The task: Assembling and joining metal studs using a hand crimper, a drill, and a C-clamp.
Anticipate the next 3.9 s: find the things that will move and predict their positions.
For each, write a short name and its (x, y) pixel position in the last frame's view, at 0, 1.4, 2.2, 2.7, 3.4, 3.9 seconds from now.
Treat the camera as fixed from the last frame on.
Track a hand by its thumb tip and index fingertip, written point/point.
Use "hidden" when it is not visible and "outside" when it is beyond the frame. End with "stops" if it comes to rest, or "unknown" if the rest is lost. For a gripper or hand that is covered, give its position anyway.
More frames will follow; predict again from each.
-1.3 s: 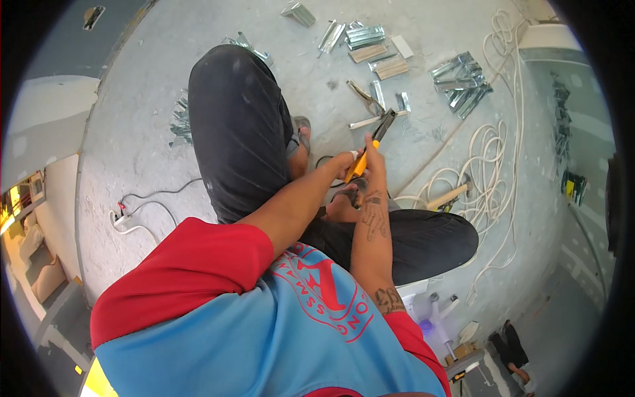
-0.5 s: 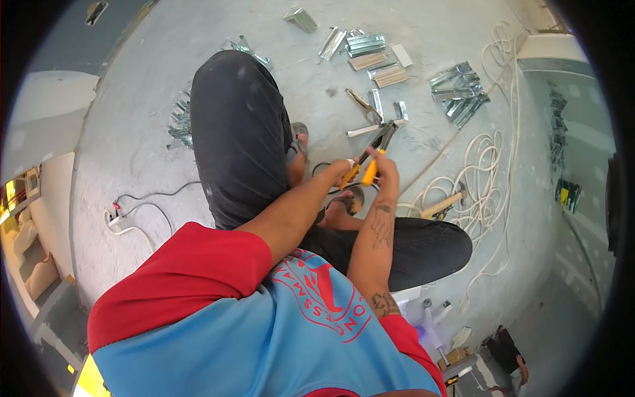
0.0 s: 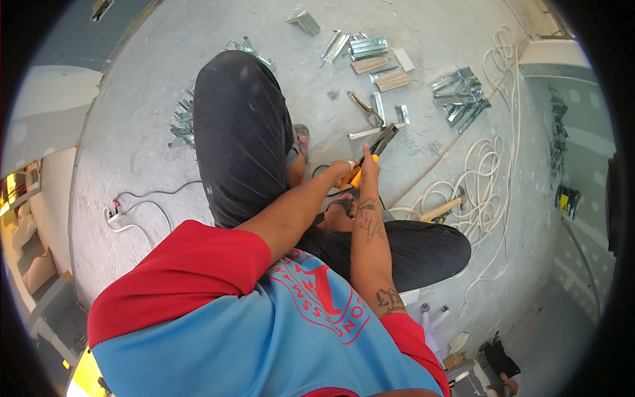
yellow-handled hand crimper: (373, 153) (373, 149) (395, 157) (408, 170) (405, 170) (387, 177)
left hand: (358, 159)/(362, 168) (356, 158)/(355, 167) (378, 161)/(372, 172) (384, 169)/(373, 177) (380, 161)/(369, 159) (356, 101)/(357, 101)
right hand: (363, 142)/(358, 155) (370, 135)/(356, 152) (397, 152)/(394, 169) (418, 164)/(412, 177) (410, 163)/(405, 172) (373, 164)/(370, 175)

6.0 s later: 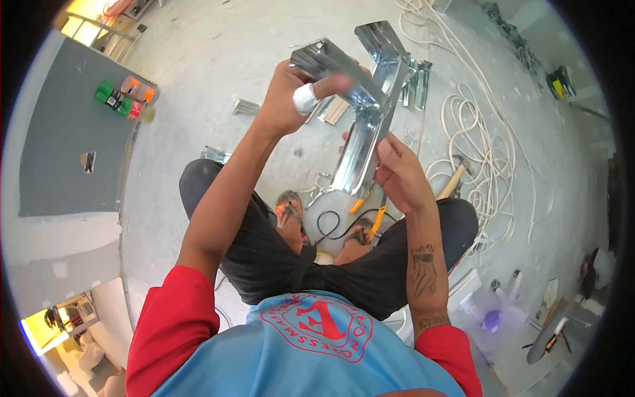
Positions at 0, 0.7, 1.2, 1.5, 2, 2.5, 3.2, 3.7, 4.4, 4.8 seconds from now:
F-shaped metal stud assembly: (369, 109) (404, 120) (399, 118) (396, 122) (400, 120) (396, 123) (377, 104) (386, 95) (357, 100) (336, 112)
left hand: (352, 81)/(353, 72) (372, 162)/(367, 123) (359, 147)/(362, 116) (343, 151)/(347, 140) (353, 136)/(360, 116) (341, 143)/(350, 129) (327, 123)/(338, 105) (297, 81)/(286, 42) (319, 65)/(337, 74) (272, 70)/(314, 67)
right hand: (376, 141)/(363, 132) (451, 126)/(443, 104) (437, 129)/(433, 103) (432, 132)/(432, 105) (440, 132)/(438, 102) (436, 132)/(430, 104) (458, 127)/(427, 104) (420, 126)/(440, 110) (367, 147)/(403, 116) (344, 168)/(372, 128)

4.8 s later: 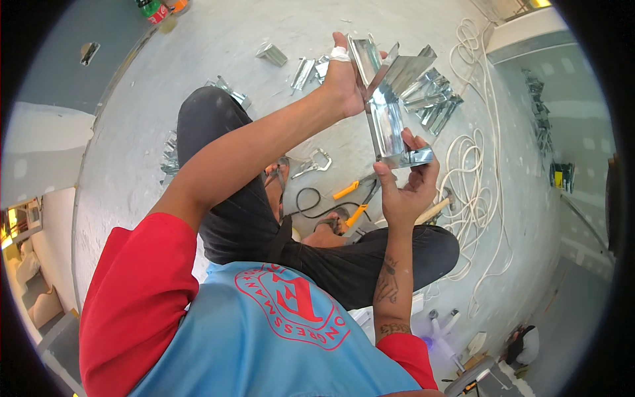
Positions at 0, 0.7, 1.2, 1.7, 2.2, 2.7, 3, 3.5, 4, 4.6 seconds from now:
F-shaped metal stud assembly: (385, 104) (388, 104) (387, 105) (411, 101) (211, 56) (170, 196) (179, 183) (177, 183) hidden hidden
left hand: (342, 33)/(382, 54) (341, 35)/(380, 53) (345, 36)/(380, 54) (370, 71)/(396, 90) (205, 85)/(209, 75) (172, 201)/(171, 196) (185, 204)/(184, 198) (164, 179)/(150, 172) (350, 72)/(350, 65) (357, 112)/(354, 100)
right hand: (374, 160)/(417, 137) (385, 155)/(422, 135) (384, 155)/(422, 135) (399, 145)/(433, 133) (450, 166)/(471, 156) (415, 220)/(407, 221) (415, 231)/(400, 225) (421, 268)/(408, 250) (459, 157)/(456, 155) (418, 106)/(417, 115)

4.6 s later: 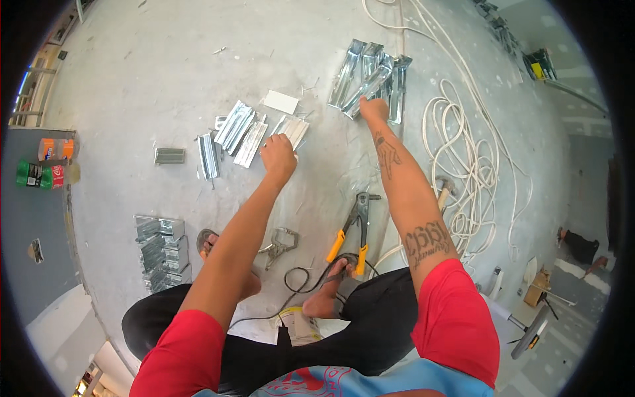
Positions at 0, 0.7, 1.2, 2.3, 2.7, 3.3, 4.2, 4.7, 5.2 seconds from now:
long metal stud with bent end: (368, 87) (396, 105) (459, 159) (434, 171) (420, 172) (411, 178) (386, 173) (377, 173) (381, 164)
short metal stud piece: (291, 133) (288, 133) (375, 247) (397, 269) (389, 254) (383, 247) (357, 233) (342, 239) (347, 236)
left hand: (294, 152)/(283, 140) (297, 152)/(283, 133) (389, 244)/(382, 184) (400, 293)/(377, 219) (384, 272)/(367, 216) (369, 259)/(363, 209) (354, 237)/(326, 219) (349, 251)/(331, 209) (325, 229)/(326, 205)
right hand: (360, 96)/(366, 105) (395, 114)/(389, 113) (449, 209)/(450, 170) (407, 226)/(429, 178) (393, 229)/(394, 199) (389, 233)/(383, 203) (359, 223)/(358, 210) (349, 231)/(354, 213) (354, 224)/(358, 207)

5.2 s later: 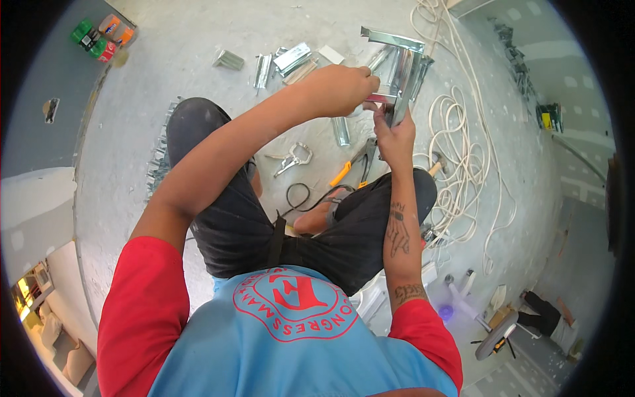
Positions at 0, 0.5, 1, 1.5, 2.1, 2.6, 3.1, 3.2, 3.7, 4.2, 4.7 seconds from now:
long metal stud with bent end: (402, 79) (399, 79) (408, 76) (409, 79) (399, 65) (405, 51) (402, 43) (400, 41) (401, 44) (344, 79) (308, 129)
short metal stud piece: (378, 98) (373, 95) (372, 88) (376, 96) (372, 83) (385, 104) (383, 101) (380, 100) (383, 96) (331, 90) (300, 121)
left hand: (364, 96)/(367, 84) (350, 90)/(365, 81) (376, 108)/(347, 89) (377, 109)/(351, 93) (379, 106)/(385, 77) (410, 112)/(399, 82) (411, 96)/(403, 82) (410, 94)/(401, 83) (409, 99)/(395, 87) (336, 98)/(325, 91) (291, 121)/(303, 120)
right hand: (378, 109)/(383, 102) (373, 108)/(379, 101) (376, 103)/(383, 99) (374, 107)/(380, 106) (412, 128)/(444, 81) (436, 100)/(434, 58) (437, 92)/(432, 49) (437, 91)/(430, 54) (432, 86)/(417, 63) (421, 138)/(420, 135) (350, 158)/(363, 147)

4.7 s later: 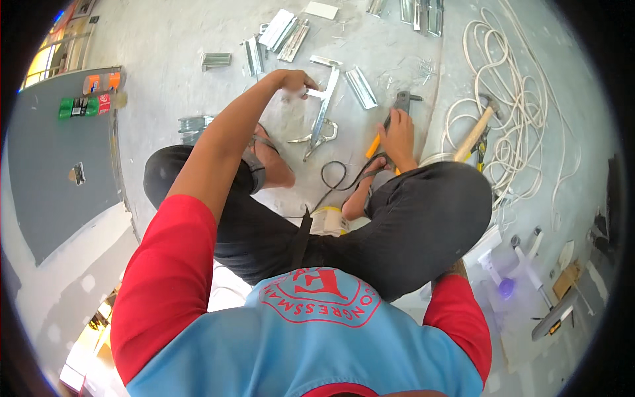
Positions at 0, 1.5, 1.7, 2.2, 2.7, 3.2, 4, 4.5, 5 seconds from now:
yellow-handled hand crimper: (391, 129) (382, 138) stops
locking C-clamp pliers: (319, 138) (322, 155) (320, 159) (300, 121) (314, 88) (309, 81) (302, 85) (303, 91) (309, 79)
long metal stud with bent end: (326, 99) (344, 92) (348, 90) (365, 55) (394, 38) (353, 42) (345, 46) (346, 42) (344, 36)
short metal stud piece: (314, 93) (326, 76) (329, 75) (343, 36) (348, 24) (307, 47) (304, 51) (301, 48) (301, 43)
left hand: (305, 96)/(319, 90) (332, 163)/(330, 160) (330, 169)/(327, 169) (297, 136)/(298, 131) (305, 112)/(320, 91) (304, 104)/(309, 90) (301, 102)/(307, 87) (305, 109)/(308, 93) (332, 81)/(321, 100)
right hand: (382, 121)/(394, 105) (334, 82)/(350, 97) (331, 101)/(341, 104) (363, 60)/(361, 61) (384, 61)/(396, 62) (351, 76)/(366, 53) (341, 85)/(360, 55) stops

